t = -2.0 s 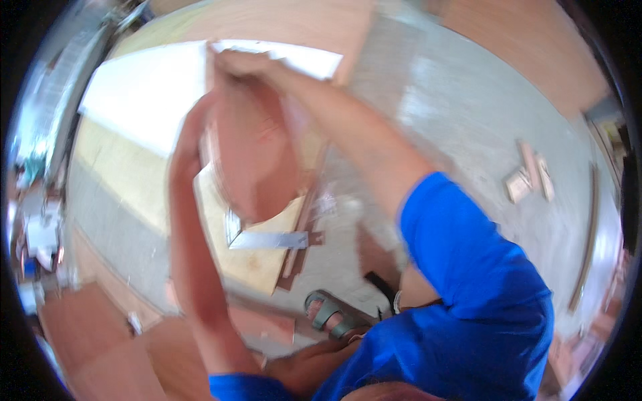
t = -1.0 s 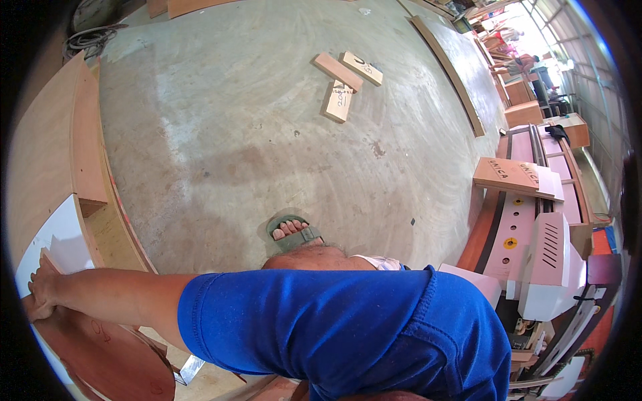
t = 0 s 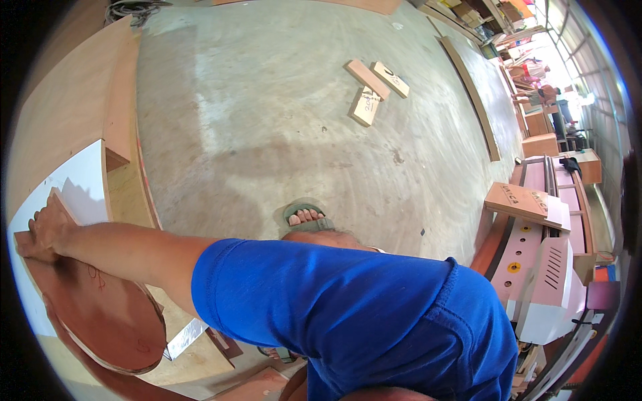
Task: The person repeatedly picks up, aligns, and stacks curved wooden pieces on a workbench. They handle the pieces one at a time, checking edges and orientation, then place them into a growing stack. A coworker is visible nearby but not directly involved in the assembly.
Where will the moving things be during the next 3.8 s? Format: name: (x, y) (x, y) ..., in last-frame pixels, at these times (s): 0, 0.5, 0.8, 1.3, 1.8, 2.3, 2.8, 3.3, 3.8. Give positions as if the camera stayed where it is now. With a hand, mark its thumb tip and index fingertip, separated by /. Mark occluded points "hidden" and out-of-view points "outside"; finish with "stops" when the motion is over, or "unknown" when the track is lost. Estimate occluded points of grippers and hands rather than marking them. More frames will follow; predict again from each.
curved plywood piece marked 6: (85, 326) (83, 303) (93, 311) (90, 297) (92, 291) (106, 296) (107, 296) (98, 292) (87, 302)
yellow pencil: hidden hidden (50, 207) hidden hidden hidden hidden (205, 333) (139, 243)
left hand: (51, 303)/(52, 284) (52, 295)/(55, 278) (50, 304)/(62, 282) (46, 291)/(60, 273) (46, 289)/(61, 266) (48, 290)/(60, 265) (42, 292)/(51, 259) (49, 293)/(59, 278) (85, 337)/(88, 329)
right hand: (29, 249)/(41, 227) (26, 243)/(39, 212) (30, 210)/(33, 206) (47, 214)/(46, 215) (49, 219)/(46, 220) (78, 263)/(71, 264) (186, 348)/(178, 346) (184, 345)/(183, 326) (114, 256)/(127, 249)

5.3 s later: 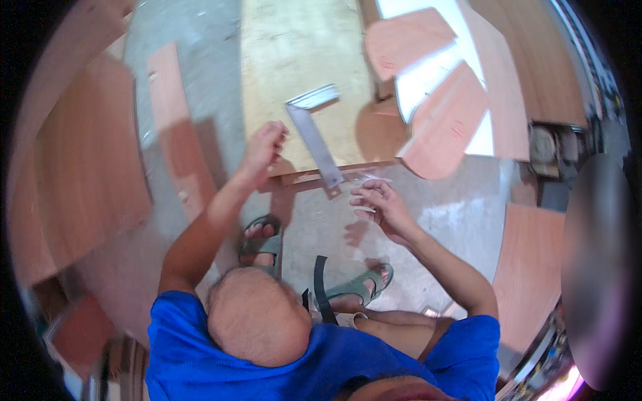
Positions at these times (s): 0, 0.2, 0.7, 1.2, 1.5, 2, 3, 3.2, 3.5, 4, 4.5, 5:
curved plywood piece marked 6: (408, 42) (408, 42) (412, 42) (506, 152) (483, 183) (452, 171) (463, 190) (449, 182) (437, 166) (431, 155) (462, 202) (459, 198)
curved plywood piece marked 40: (449, 124) (449, 124) (449, 124) (449, 124) (449, 124) (449, 124) (449, 124) (449, 124) (449, 124) (449, 124) (449, 124) (457, 148)
plain curved plywood piece: (420, 113) (420, 113) (420, 113) (420, 113) (420, 113) (420, 113) (444, 115) (426, 89) (415, 69) stops
yellow pencil: hidden hidden hidden hidden hidden (364, 158) (340, 111) (335, 102) (327, 88) (359, 145) hidden hidden
left hand: (280, 123)/(287, 134) (337, 63)/(337, 81) (386, 57)/(380, 61) (421, 132)/(444, 128) (420, 197)/(432, 194) (388, 160)/(383, 155) (413, 147)/(404, 150) (374, 96)/(369, 105) (337, 56)/(347, 68) (373, 114)/(377, 133) (408, 235)/(406, 219) (422, 163)/(416, 169)
right hand: (371, 186)/(367, 186) (452, 178)/(426, 175) (453, 171)/(439, 172) (551, 206)/(527, 162) (516, 191)/(499, 172) (486, 157)/(467, 151) (495, 188)/(484, 180) (488, 184)/(476, 176) (475, 171)/(464, 164) (470, 168)/(458, 160) (493, 197)/(484, 182) (491, 202)/(480, 189)

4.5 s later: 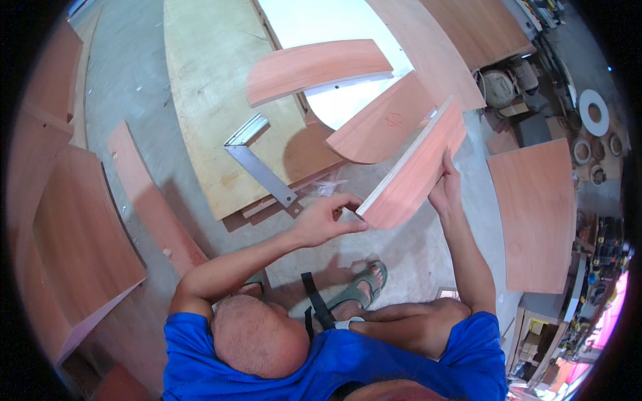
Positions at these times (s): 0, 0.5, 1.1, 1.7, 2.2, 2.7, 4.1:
curved plywood piece marked 6: (416, 170) (423, 168) (418, 172) (410, 181) (406, 197) (406, 194) (376, 147)
curved plywood piece marked 40: (384, 122) (383, 120) (331, 110) (331, 109) (369, 142) (370, 145) (347, 135)
left hand: (363, 224)/(359, 209) (352, 150)/(353, 158) (267, 126)/(272, 135) (258, 112)/(258, 129) (323, 189)/(323, 194) (335, 194)/(331, 161) (336, 194)/(326, 163)
right hand: (449, 151)/(435, 142) (454, 158)/(439, 150) (450, 159)/(434, 152) (435, 164)/(420, 160) (426, 172)/(416, 178) (428, 170)/(420, 176) (404, 122)/(397, 120)

